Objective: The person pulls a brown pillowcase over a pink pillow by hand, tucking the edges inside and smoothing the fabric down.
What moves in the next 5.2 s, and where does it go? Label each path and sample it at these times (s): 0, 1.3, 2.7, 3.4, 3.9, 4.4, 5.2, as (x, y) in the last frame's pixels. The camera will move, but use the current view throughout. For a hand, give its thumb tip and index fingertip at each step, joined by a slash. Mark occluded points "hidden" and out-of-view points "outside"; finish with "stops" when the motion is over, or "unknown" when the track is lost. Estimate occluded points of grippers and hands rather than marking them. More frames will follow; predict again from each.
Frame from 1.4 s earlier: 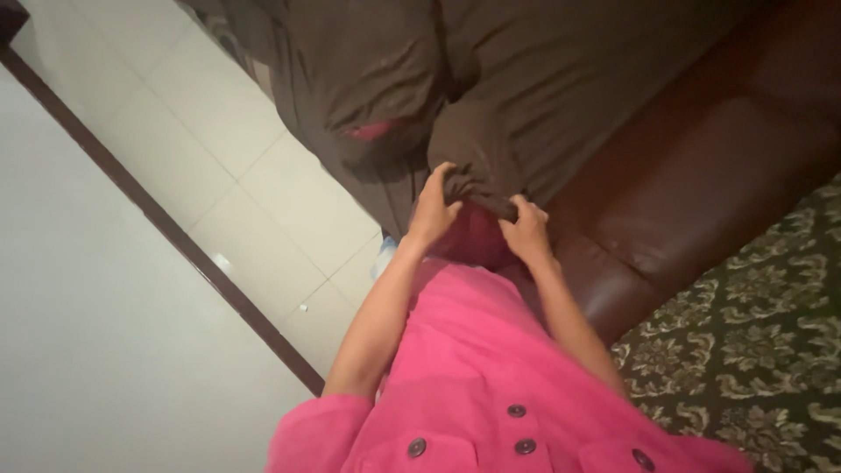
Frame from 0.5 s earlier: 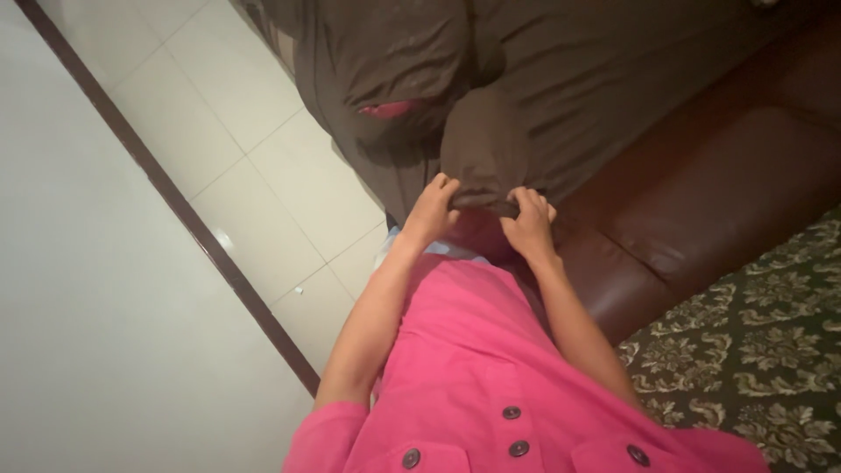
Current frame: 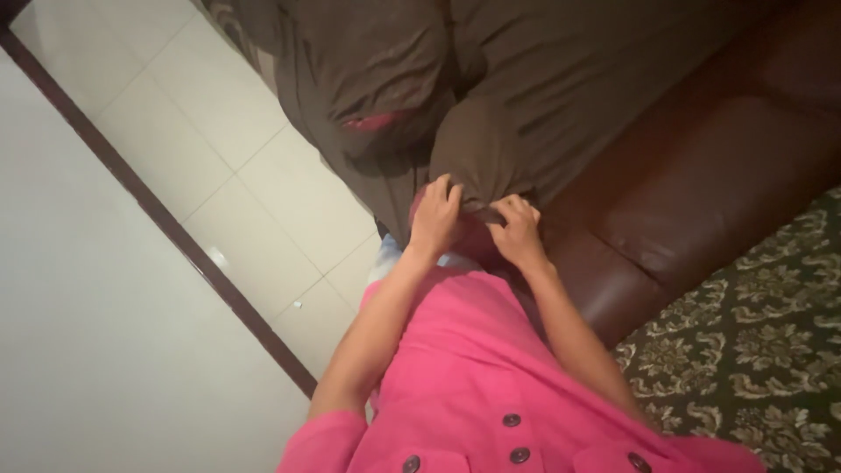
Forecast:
brown pillowcase: (478, 152) (493, 157) (482, 149) (467, 143) (460, 143) (453, 159) (532, 117)
pink pillow: (469, 234) (474, 239) (480, 233) (481, 226) (470, 230) (463, 234) (498, 232)
left hand: (456, 214)/(456, 188) (479, 213)/(487, 195) (491, 213)/(482, 173) (465, 208)/(476, 184) (475, 191)/(455, 164) (445, 198)/(447, 179) (465, 192)/(478, 177)
right hand: (492, 220)/(492, 206) (485, 219)/(488, 209) (487, 212)/(493, 199) (481, 234)/(502, 206) (480, 214)/(482, 210) (460, 238)/(471, 234) (570, 179)/(547, 166)

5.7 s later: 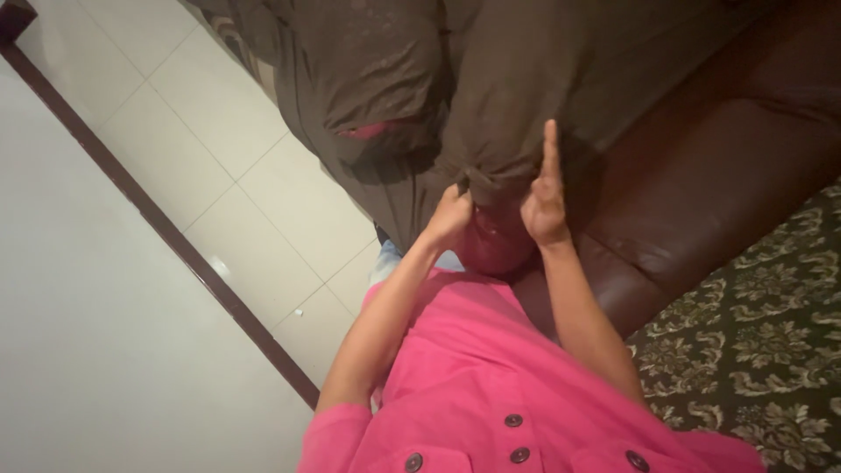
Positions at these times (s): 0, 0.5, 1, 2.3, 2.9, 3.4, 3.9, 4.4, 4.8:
brown pillowcase: (510, 105) (439, 127) (414, 128) (458, 127) (464, 139) (474, 141) (471, 153) (472, 142) (466, 115)
pink pillow: (498, 235) (497, 239) (483, 214) (483, 210) (489, 227) (491, 230) (491, 238) (495, 223) (486, 195)
left hand: (473, 186)/(489, 185) (480, 192)/(495, 194) (437, 164)/(457, 161) (420, 165)/(411, 137) (481, 198)/(481, 165) (496, 206)/(506, 181) (500, 214)/(502, 192) (473, 190)/(480, 160) (439, 147)/(430, 135)
right hand: (539, 182)/(549, 125) (524, 165)/(530, 127) (508, 179)/(511, 175) (513, 167)/(524, 163) (512, 175)/(521, 166) (515, 187)/(522, 158) (511, 182)/(539, 161) (515, 221)/(528, 209) (529, 164)/(535, 172)

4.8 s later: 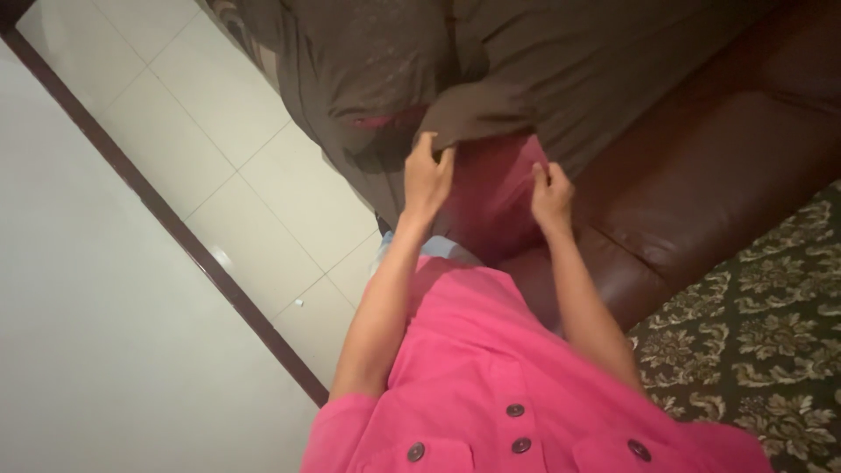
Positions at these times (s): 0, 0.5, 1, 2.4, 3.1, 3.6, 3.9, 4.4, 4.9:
brown pillowcase: (478, 113) (484, 119) (491, 108) (487, 119) (489, 119) (489, 123) (491, 123) (487, 119) (494, 121)
pink pillow: (491, 194) (495, 203) (510, 205) (508, 223) (503, 236) (493, 238) stops
left hand: (449, 144)/(441, 131) (433, 161)/(440, 136) (420, 156)/(415, 149) (494, 179)/(492, 158) (495, 189)/(510, 158) (493, 193)/(512, 159) (499, 200)/(519, 180) (509, 195)/(512, 169) (519, 202)/(523, 170)
right hand: (536, 166)/(542, 174) (551, 157)/(547, 174) (594, 151)/(576, 143) (562, 160)/(566, 134) (532, 185)/(529, 152) (524, 185)/(536, 139) (557, 164)/(553, 148) (532, 171)/(530, 142) (546, 170)/(552, 144)

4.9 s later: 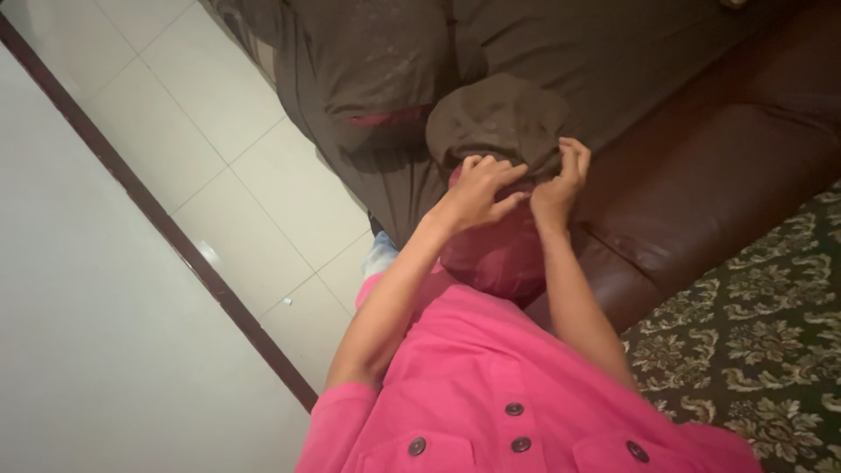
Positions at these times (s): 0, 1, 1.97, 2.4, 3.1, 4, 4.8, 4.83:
brown pillowcase: (497, 118) (507, 111) (469, 91) (464, 86) (462, 81) (476, 102) (471, 102) (466, 106)
pink pillow: (498, 234) (499, 232) (480, 209) (474, 201) (468, 199) (471, 213) (464, 214) (462, 216)
left hand: (521, 200)/(526, 168) (492, 188)/(495, 176) (464, 137)/(448, 102) (460, 129)/(450, 95) (432, 95)/(427, 73) (488, 158)/(480, 153) (409, 121)/(414, 98) (404, 122)/(408, 96)
right hand: (549, 169)/(555, 142) (565, 136)/(566, 120) (520, 133)/(552, 103) (524, 135)/(514, 139) (484, 153)/(494, 126) (525, 148)/(514, 144) (521, 152)/(525, 139) (519, 153)/(522, 140)

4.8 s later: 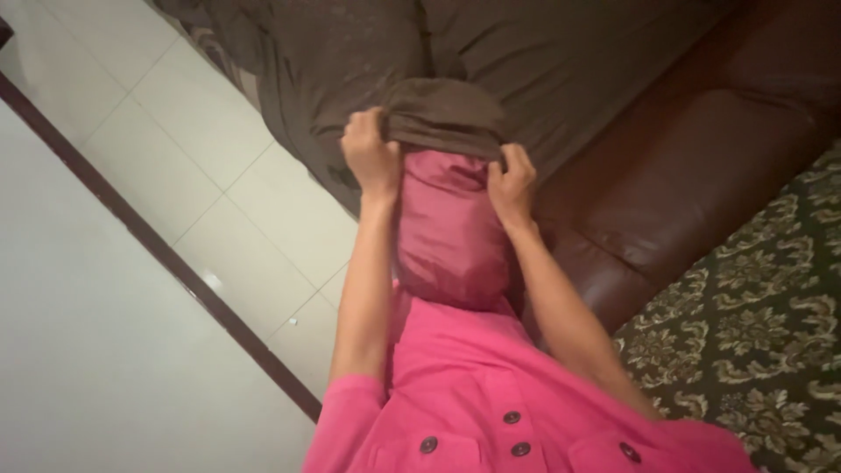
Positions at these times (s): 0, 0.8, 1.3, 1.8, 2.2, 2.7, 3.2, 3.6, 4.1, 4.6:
pink pillow: (451, 223) (450, 223) (455, 224) (459, 223) (459, 217) (457, 208) (471, 212) (474, 225) stops
left hand: (385, 137)/(387, 112) (387, 150)/(383, 140) (393, 174)/(394, 155) (407, 167)/(409, 165) (397, 161)/(402, 154) (405, 148)/(406, 136) (430, 164)/(418, 141) (439, 180)/(429, 147) (429, 171)/(420, 165) (423, 172)/(420, 151)
right hand: (500, 158)/(503, 145) (507, 166)/(512, 157) (512, 164)/(511, 152) (510, 170)/(510, 159) (516, 169)/(512, 163) (505, 165)/(510, 146) (516, 172)/(522, 122) (506, 170)/(503, 149) (495, 183)/(511, 175) (491, 182)/(508, 175)

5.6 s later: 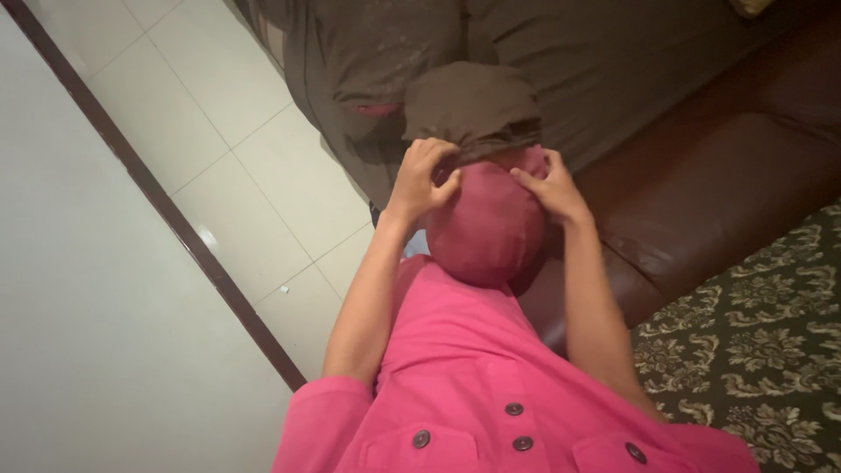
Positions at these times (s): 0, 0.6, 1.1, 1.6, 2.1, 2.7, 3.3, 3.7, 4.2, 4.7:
brown pillowcase: (473, 108) (462, 98) (460, 96) (451, 116) (458, 114) (470, 111) (493, 78) (486, 89) (492, 92) (500, 89)
pink pillow: (485, 215) (478, 213) (476, 216) (472, 224) (474, 221) (487, 214) (494, 208) (495, 212) (502, 215) (502, 211)
left hand: (454, 173)/(453, 154) (471, 168)/(467, 151) (471, 161)/(472, 151) (476, 182)/(471, 169) (482, 177)/(468, 139) (475, 160)/(449, 135) (449, 148)/(480, 128) (443, 174)/(462, 171) (448, 164)/(448, 148) (435, 138)/(449, 135)
right hand: (513, 172)/(535, 150) (501, 168)/(506, 164) (486, 171)/(491, 168) (492, 170)/(499, 155) (508, 155)/(533, 147) (514, 166)/(507, 152) (497, 189)/(490, 179) (543, 138)/(548, 129) (533, 150)/(533, 163) (556, 134)/(545, 129)

